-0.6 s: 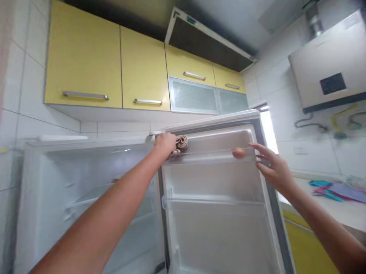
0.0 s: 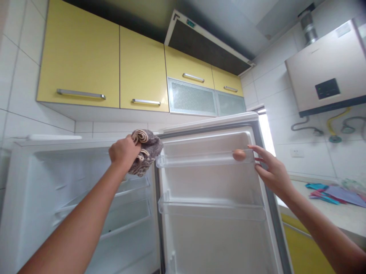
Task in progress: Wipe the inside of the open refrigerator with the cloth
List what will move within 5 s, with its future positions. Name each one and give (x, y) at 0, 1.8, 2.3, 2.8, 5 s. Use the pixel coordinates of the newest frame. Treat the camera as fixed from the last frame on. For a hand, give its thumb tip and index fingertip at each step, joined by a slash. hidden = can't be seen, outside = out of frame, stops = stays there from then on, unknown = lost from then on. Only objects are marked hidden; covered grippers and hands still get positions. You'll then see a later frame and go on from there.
brown patterned cloth: (145, 151) (245, 157) (164, 168) (208, 172) outside
left hand: (140, 144)/(135, 143) (260, 176)/(266, 171) (177, 181)/(170, 164) (201, 163)/(202, 162) outside
right hand: (256, 164)/(249, 147) (264, 145)/(257, 154) (257, 151)/(250, 149) (255, 154)/(248, 149) outside

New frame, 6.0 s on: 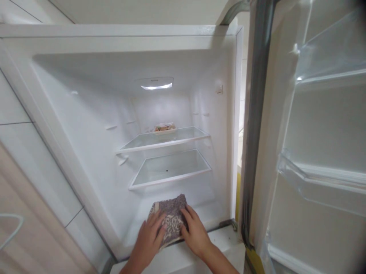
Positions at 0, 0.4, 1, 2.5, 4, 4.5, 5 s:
brown patterned cloth: (169, 218) (165, 215) (168, 212) (188, 206) (193, 178) (198, 206) (198, 197)
left hand: (163, 226)/(166, 214) (171, 215)/(170, 205) (177, 213)/(177, 203) (195, 208)/(191, 198) (153, 224)/(157, 214) (153, 221)/(157, 213) (154, 221)/(157, 213)
right hand: (186, 226)/(181, 210) (190, 214)/(186, 201) (198, 204)/(196, 193) (207, 209)/(202, 196) (188, 180)/(190, 174) (190, 213)/(192, 202) (190, 201)/(193, 189)

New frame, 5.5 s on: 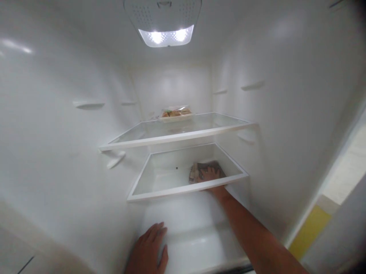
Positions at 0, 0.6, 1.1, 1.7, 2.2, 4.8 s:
brown patterned cloth: (206, 174) (188, 195) (169, 230) (166, 185) (183, 178) hidden
left hand: (161, 245)/(167, 230) (161, 244)/(165, 224) (167, 257)/(165, 229) (157, 253)/(165, 229) (156, 251)/(165, 236) (156, 243)/(163, 225)
right hand: (200, 178)/(202, 171) (178, 202)/(180, 190) (157, 261)/(152, 235) (157, 192)/(157, 182) (175, 181)/(180, 174) unknown

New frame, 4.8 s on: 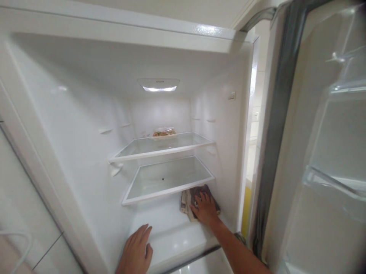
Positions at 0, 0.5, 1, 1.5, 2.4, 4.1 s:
brown patterned cloth: hidden (173, 234) (160, 235) (204, 214) hidden (200, 172)
left hand: (145, 244)/(151, 228) (144, 240)/(147, 227) (143, 254)/(143, 238) (152, 246)/(153, 235) (145, 240)/(148, 242) (144, 238)/(149, 240)

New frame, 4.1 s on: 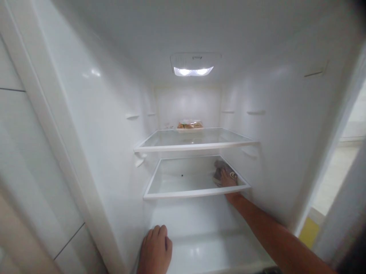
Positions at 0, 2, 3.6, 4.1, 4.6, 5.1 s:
brown patterned cloth: (225, 173) hidden hidden (155, 209) (145, 221) (152, 210)
left hand: (163, 237)/(167, 239) (162, 240)/(166, 241) (162, 243)/(168, 242) (166, 242)/(173, 237) (167, 221)/(170, 211) (155, 224)/(160, 212)

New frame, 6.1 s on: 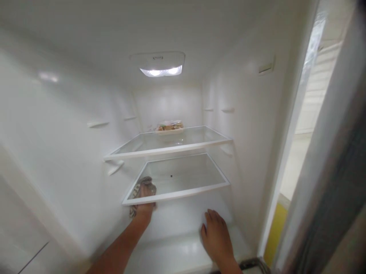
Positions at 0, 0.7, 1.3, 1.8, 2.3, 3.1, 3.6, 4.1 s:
brown patterned cloth: (143, 196) (125, 230) (149, 181) (147, 199) (144, 232) (168, 205) (180, 192) (149, 190)
left hand: (155, 199)/(157, 191) (129, 249)/(140, 232) (157, 182)/(159, 181) unknown
right hand: (207, 225)/(204, 214) (207, 225)/(204, 215) (208, 226)/(205, 214) (208, 225)/(205, 213) (211, 200)/(207, 188) (202, 200)/(195, 188) (203, 202)/(195, 190) (202, 195)/(195, 188)

